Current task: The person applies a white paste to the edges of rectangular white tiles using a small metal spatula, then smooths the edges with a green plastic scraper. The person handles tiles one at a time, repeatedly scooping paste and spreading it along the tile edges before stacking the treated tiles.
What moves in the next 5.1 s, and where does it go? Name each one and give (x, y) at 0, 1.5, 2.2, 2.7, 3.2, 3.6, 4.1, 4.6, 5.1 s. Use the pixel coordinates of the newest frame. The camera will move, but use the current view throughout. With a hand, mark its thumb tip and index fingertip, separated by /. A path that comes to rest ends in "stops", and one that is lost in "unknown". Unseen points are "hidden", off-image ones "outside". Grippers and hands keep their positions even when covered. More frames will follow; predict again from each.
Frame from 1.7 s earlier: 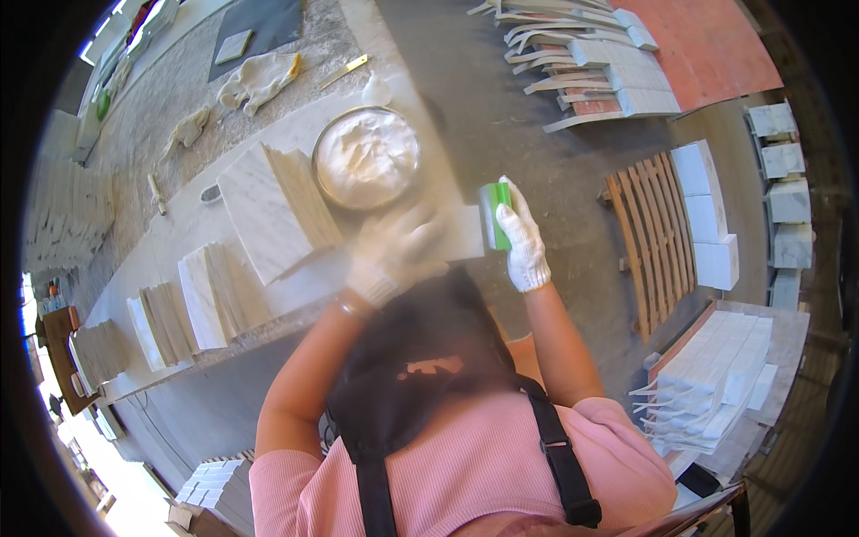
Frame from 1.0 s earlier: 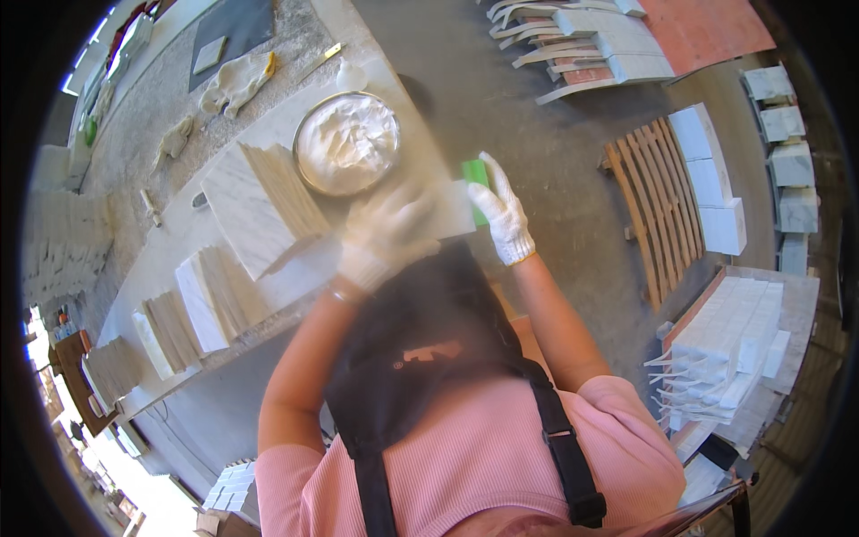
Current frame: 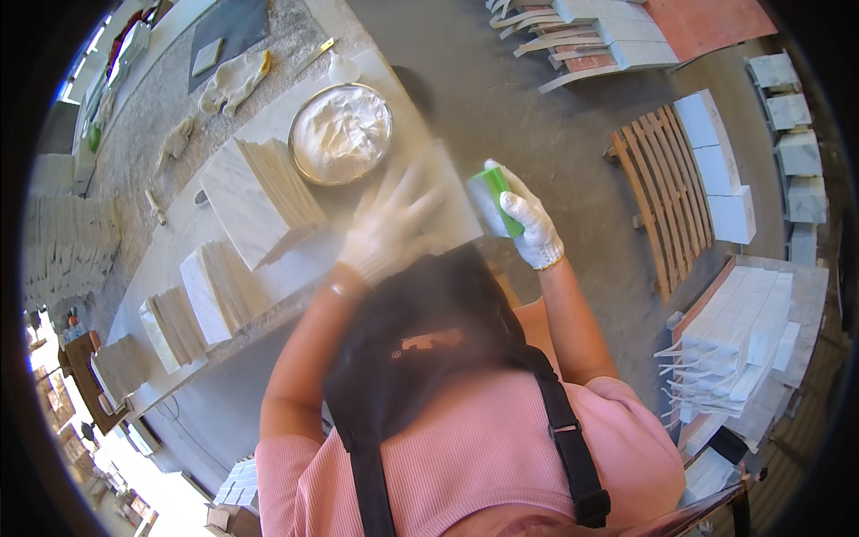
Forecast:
green plastic scraper block: (494, 203) (490, 215) (489, 213) (489, 213) (482, 211) (524, 193) (510, 180) (540, 165) (443, 169)
small white marble tile: (443, 201) (442, 197) (445, 196) (441, 194) (436, 196) (445, 204) (448, 198) (455, 202) (411, 249)
left hand: (434, 242)/(438, 193) (444, 244)/(449, 178) (438, 241)/(447, 177) (447, 245)/(448, 177) (445, 246)/(449, 178) (445, 243)/(442, 177) (437, 233)/(444, 163) (442, 231)/(443, 164) (415, 283)/(362, 231)
right hand: (505, 197)/(488, 168) (483, 223)/(491, 179) (485, 221)/(490, 176) (481, 226)/(490, 178) (475, 225)/(484, 174) (542, 185)/(517, 158) (533, 168)/(498, 156) (556, 152)/(525, 146) (438, 186)/(459, 144)

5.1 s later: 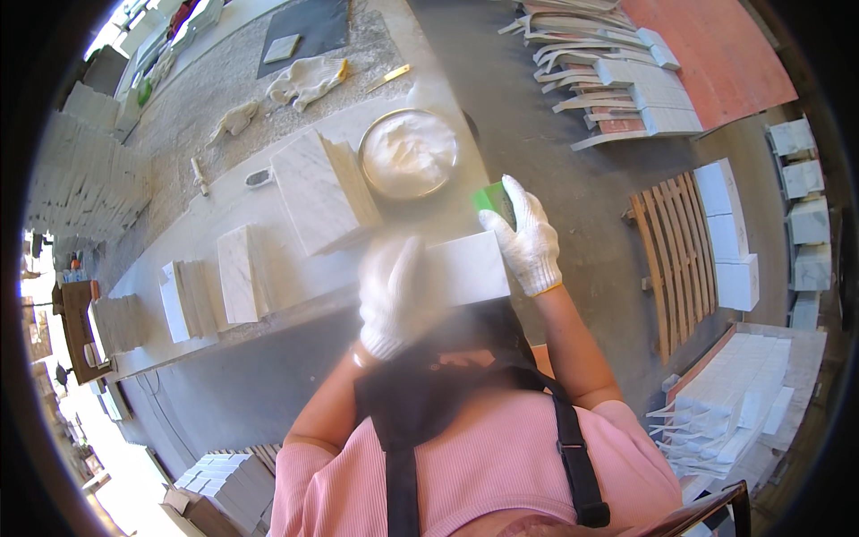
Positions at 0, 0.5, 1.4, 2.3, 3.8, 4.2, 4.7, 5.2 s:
green plastic scraper block: (494, 204) (461, 221) stops
small white marble tile: (456, 270) (448, 299) (454, 324) (368, 320) (236, 266) (236, 270) stops
left hand: (451, 303)/(418, 243) (455, 342)/(419, 255) (441, 327)/(435, 297) (384, 338)/(328, 274) (267, 252)/(217, 218) (259, 234)/(231, 205) (325, 262)/(319, 227) (311, 258)/(306, 229)
right hand: (487, 218)/(508, 185) (486, 285)/(470, 220) (506, 257)/(495, 221) (382, 292)/(367, 255) (326, 308)/(307, 290) (404, 222)/(398, 196) (400, 257)/(384, 219) (347, 257)/(348, 188)

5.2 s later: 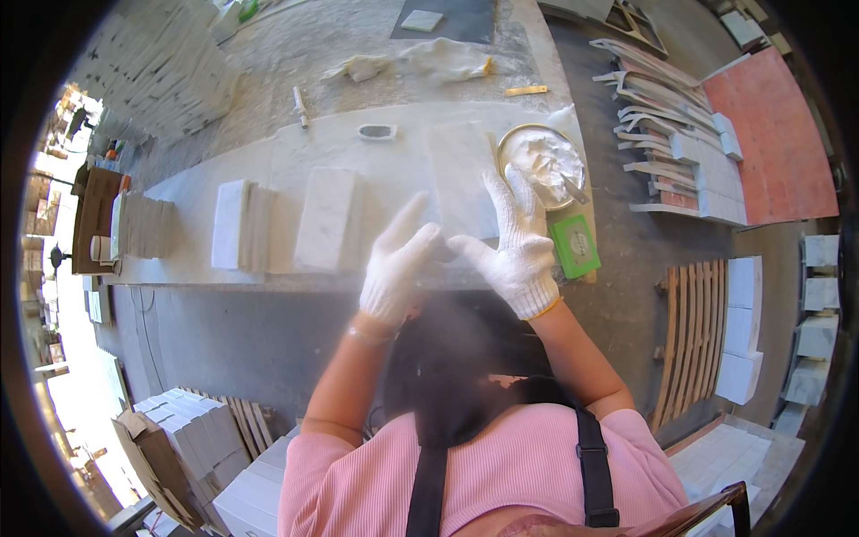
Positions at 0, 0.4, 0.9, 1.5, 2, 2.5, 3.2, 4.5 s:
white marble tile: (462, 181) (465, 184) (476, 200) (510, 280) (505, 296) (511, 312) (543, 259) (554, 244)
left hand: (434, 229)/(423, 199) (439, 229)/(425, 197) (483, 255)/(430, 208) (370, 234)/(374, 213) (385, 252)/(375, 218) (519, 309)/(508, 275) (543, 251)/(530, 242) (544, 236)/(540, 234)
right hand: (462, 240)/(496, 177) (538, 229)/(544, 198) (516, 240)/(512, 210) (567, 306)/(550, 271) (562, 302)/(542, 275) (563, 252)/(548, 251) (572, 192)/(572, 181) (593, 203)/(586, 192)

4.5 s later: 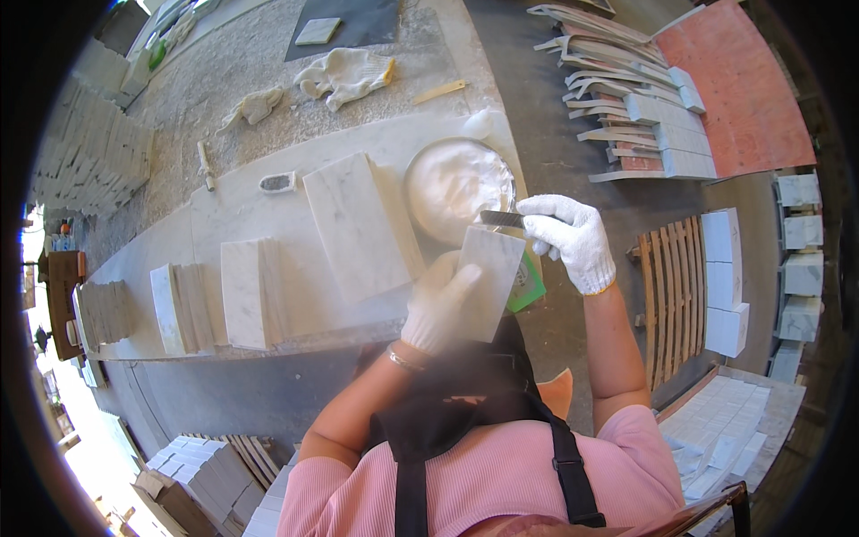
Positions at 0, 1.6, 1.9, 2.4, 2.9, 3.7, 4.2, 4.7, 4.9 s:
small metal spatula: (503, 219) (504, 204) (499, 209) (499, 222) (492, 224) (496, 187) (512, 185) stops
small white squeeze bottle: (478, 125) (478, 125) (478, 125) (478, 125) (478, 125) (478, 125) (483, 121) (543, 224) (533, 242)
right hand: (529, 222)/(521, 207) (528, 208)/(522, 193) (522, 211)/(514, 197) (525, 228)/(517, 214) (523, 224)/(512, 214) (509, 188)/(509, 174) (472, 133)/(476, 117) (534, 247)/(536, 207) (526, 256)/(525, 229)

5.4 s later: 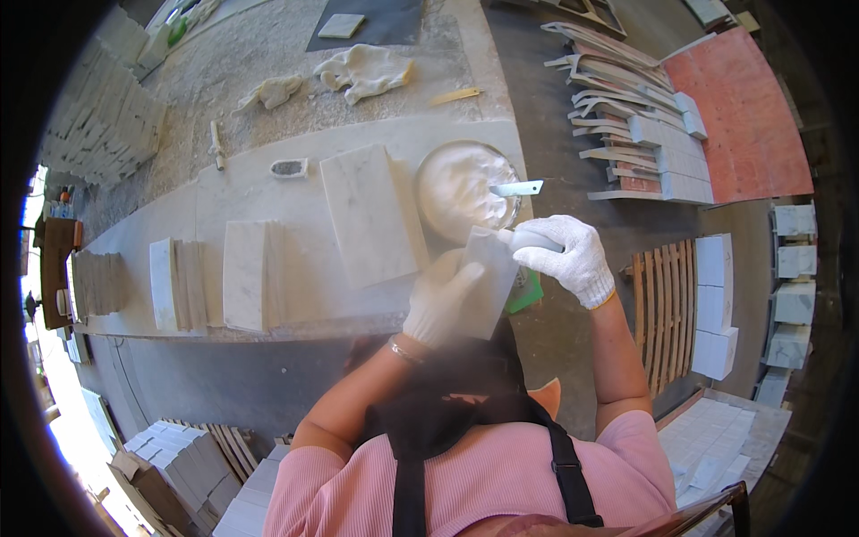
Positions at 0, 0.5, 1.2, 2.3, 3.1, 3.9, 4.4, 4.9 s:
small metal spatula: (519, 189) (519, 189) (519, 189) (516, 193) (508, 206) (511, 219) (509, 228) (512, 194)
small white squeeze bottle: (529, 242) (526, 239) (552, 208) (499, 131) stops
left hand: (478, 268)/(474, 255) (477, 267)/(473, 256) (476, 269)/(471, 256) (483, 254)/(493, 250) (477, 264)/(470, 252) stops
right hand: (521, 261)/(521, 233) (517, 259)/(518, 233) (544, 223)/(545, 195) (521, 195)/(519, 180) (535, 208)/(530, 195) (546, 229)/(543, 213) (540, 229)/(535, 215) (534, 191)/(534, 179)

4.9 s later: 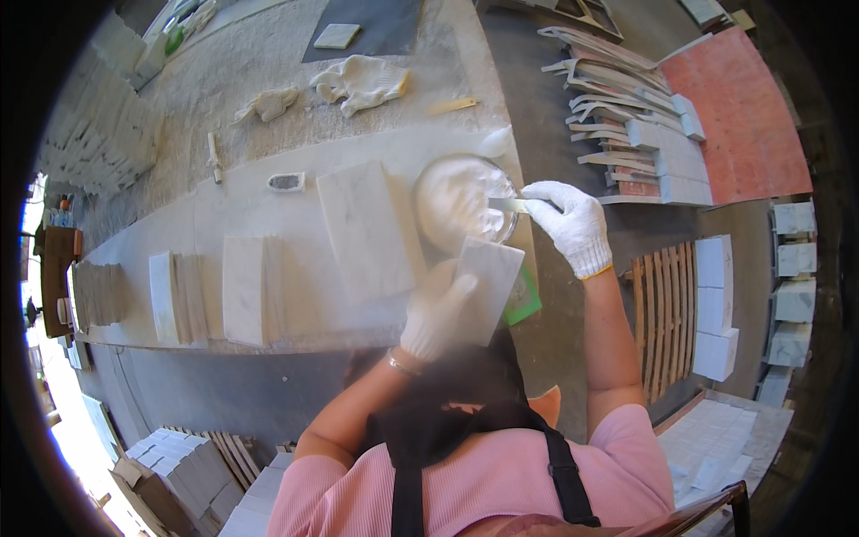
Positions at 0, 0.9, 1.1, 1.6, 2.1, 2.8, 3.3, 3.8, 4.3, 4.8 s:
white marble tile: (482, 291) (483, 291) (481, 291) (482, 292) (482, 291) (485, 292) (488, 298) (497, 304) (410, 295) (371, 223)
small white squeeze bottle: (494, 144) (541, 232) (533, 251) (528, 250) (527, 249) (560, 166) (500, 142) stops
left hand: (472, 278)/(467, 263) (474, 276)/(468, 264) (473, 276)/(469, 265) (475, 276)/(469, 263) (474, 278)/(469, 263) (475, 279)/(467, 264) (474, 275)/(481, 273) (483, 285)/(485, 272) (403, 300)/(392, 263) (393, 271)/(398, 235)
right hand: (532, 203)/(531, 190) (534, 254)/(538, 213) (528, 266)/(528, 239) (524, 265)/(520, 241) (522, 264)/(517, 239) (554, 176)/(552, 157) (501, 157)/(493, 130) (565, 221)/(562, 212) (541, 255)/(551, 235) (519, 204)/(533, 175)

